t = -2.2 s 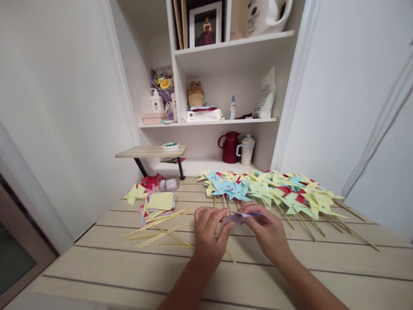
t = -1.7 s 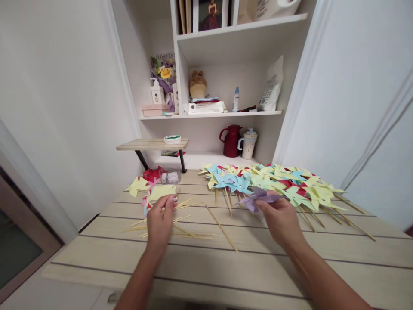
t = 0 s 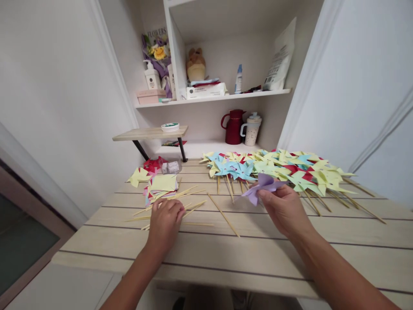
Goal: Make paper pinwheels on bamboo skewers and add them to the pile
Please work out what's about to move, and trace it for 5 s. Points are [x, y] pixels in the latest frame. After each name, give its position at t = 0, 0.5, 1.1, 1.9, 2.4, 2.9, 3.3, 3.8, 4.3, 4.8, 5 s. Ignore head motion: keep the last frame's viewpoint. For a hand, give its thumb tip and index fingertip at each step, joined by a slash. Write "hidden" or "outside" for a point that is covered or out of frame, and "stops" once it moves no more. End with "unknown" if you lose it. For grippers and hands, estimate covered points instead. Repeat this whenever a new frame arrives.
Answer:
purple paper pinwheel: [262, 188] [261, 189] [254, 196] [252, 211] [251, 210] [250, 210] [249, 210] [247, 210] [247, 210] [248, 208] [250, 205]
bamboo skewer: [187, 209] [198, 191] [213, 183] [234, 196] [234, 198] [235, 199] [235, 198] [236, 201] stops
left hand: [183, 210]/[186, 214] [201, 188]/[197, 187] [217, 182]/[217, 189] [225, 199]/[233, 199] [228, 200]/[234, 199] [229, 202]/[233, 199] [230, 201]/[233, 199] [231, 206]/[236, 200] stops
right hand: [258, 191]/[261, 187] [259, 190]/[258, 188] [253, 196]/[255, 191] [263, 205]/[256, 205] [262, 204]/[255, 204] [258, 204]/[253, 204] [258, 204]/[253, 205] [252, 204]/[250, 206] [251, 204]/[249, 206] [252, 203]/[251, 205] [253, 202]/[255, 204]

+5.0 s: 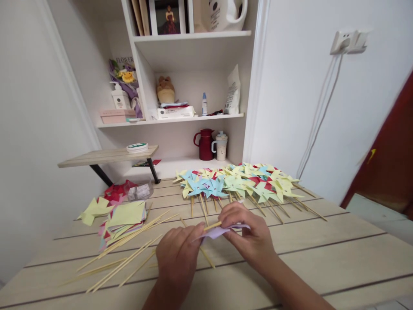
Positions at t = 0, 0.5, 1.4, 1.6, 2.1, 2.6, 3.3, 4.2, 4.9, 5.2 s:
purple paper pinwheel: [218, 231] [217, 238] [218, 237] [218, 237] [219, 231] [218, 245] [217, 238] [207, 209] [192, 198] [182, 195]
bamboo skewer: [206, 228] [206, 228] [207, 229] [207, 228] [208, 230] [208, 237] [208, 233] [198, 222] [195, 236] [190, 229]
left hand: [201, 236]/[204, 228] [196, 237]/[205, 228] [200, 237]/[205, 229] [197, 238]/[204, 229] [199, 242]/[203, 233] [194, 248]/[206, 236] [198, 244]/[207, 236] [196, 221]/[200, 222] [195, 222]/[197, 222] [189, 216]/[189, 216]
right hand: [221, 226]/[222, 229] [221, 230]/[221, 235] [219, 231]/[221, 234] [219, 231]/[223, 234] [217, 230]/[221, 221] [225, 233]/[220, 235] [226, 228]/[217, 230] [210, 205]/[218, 206] [202, 189]/[193, 169] [211, 188]/[208, 185]

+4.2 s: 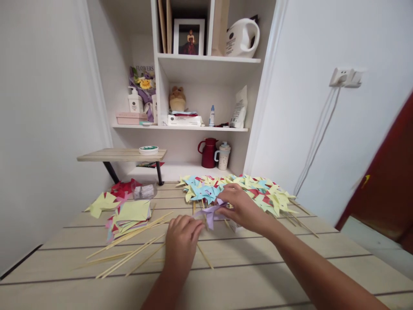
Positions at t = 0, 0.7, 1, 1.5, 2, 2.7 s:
purple paper pinwheel: [212, 213] [199, 202] [189, 197] [174, 195] stops
bamboo skewer: [202, 224] [199, 236] [195, 230] [188, 225] [190, 224] [194, 224]
left hand: [201, 223]/[204, 224] [200, 223]/[201, 224] [195, 217]/[194, 218] [186, 212]/[184, 214] [189, 211]/[186, 214] [190, 212]/[188, 215]
right hand: [215, 209]/[222, 211] [209, 194]/[202, 175] [217, 194]/[213, 192] [198, 232]/[198, 224] [196, 237]/[201, 237] [199, 235]/[203, 235]

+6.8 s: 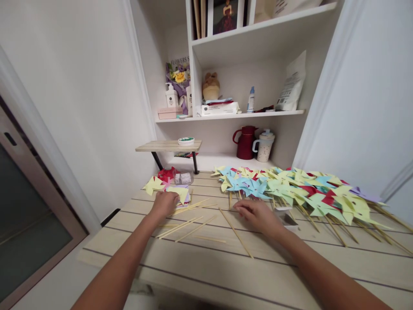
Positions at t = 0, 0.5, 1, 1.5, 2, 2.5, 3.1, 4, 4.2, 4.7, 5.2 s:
yellow paper square: [177, 194] [175, 174] [245, 192] [256, 199] [257, 199] [255, 202] [251, 198] [251, 186] [253, 183] [240, 194] [235, 192]
left hand: [177, 198]/[177, 206] [172, 172]/[174, 174] [234, 181]/[233, 183] [225, 185]/[235, 194] [237, 194]/[245, 198] [244, 200]/[249, 199] [240, 197]/[244, 202] [230, 191]/[221, 178] [212, 184]/[220, 184] [231, 190]/[237, 185] [227, 187]/[232, 180]
right hand: [239, 208]/[235, 213] [243, 197]/[239, 194] [268, 181]/[250, 180] [257, 189]/[257, 193] [258, 190]/[259, 193] [255, 192]/[260, 198] [264, 183]/[258, 189] [256, 192]/[259, 178] [258, 190]/[263, 176] [245, 200]/[247, 182] [247, 199]/[241, 193]

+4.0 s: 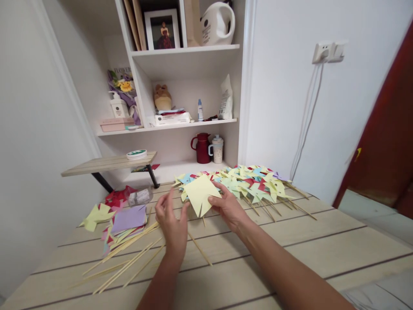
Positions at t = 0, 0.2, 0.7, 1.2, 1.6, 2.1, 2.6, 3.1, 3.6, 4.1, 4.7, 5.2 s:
yellow paper square: [202, 194] [204, 190] [194, 204] [189, 203] [186, 203] [189, 200] [192, 201] [194, 201] [195, 201] [203, 207] [203, 203] [196, 205]
left hand: [185, 203]/[176, 191] [168, 199]/[178, 197] [186, 202]/[192, 195] [181, 200]/[187, 190] [177, 200]/[185, 190] [181, 200]/[188, 189] [192, 207]/[193, 192] [199, 212]/[195, 194] [199, 211]/[197, 195] [204, 215]/[195, 193] [197, 206]/[197, 197] [194, 207]/[196, 203]
right hand: [208, 198]/[211, 183] [209, 196]/[213, 180] [200, 208]/[201, 189] [201, 207]/[195, 202] [196, 217]/[191, 212] [195, 214]/[195, 217] [198, 209]/[201, 212] [198, 209]/[201, 212] [201, 204]/[205, 184] [203, 211]/[202, 204] [203, 201]/[201, 197] [202, 200]/[201, 200]

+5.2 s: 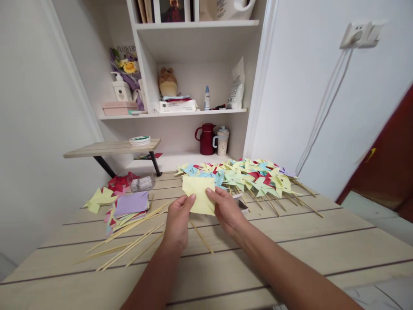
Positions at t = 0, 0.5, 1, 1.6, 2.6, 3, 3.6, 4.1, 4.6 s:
yellow paper square: [199, 194] [195, 196] [194, 195] [195, 193] [200, 192] [200, 193] [203, 195] [210, 197] [210, 192]
left hand: [197, 195]/[199, 192] [191, 195]/[194, 194] [192, 196]/[194, 194] [194, 196]/[197, 196] [203, 199]/[203, 202] [204, 200]/[203, 205] [200, 199]/[200, 201] [203, 202]/[207, 203] [198, 194]/[193, 184]
right hand: [207, 189]/[206, 189] [209, 196]/[207, 195] [203, 207]/[196, 207] [202, 205]/[199, 207] [203, 201]/[208, 203] [203, 200]/[208, 204] [210, 191]/[211, 180] [205, 202]/[206, 200] [209, 191]/[205, 186]

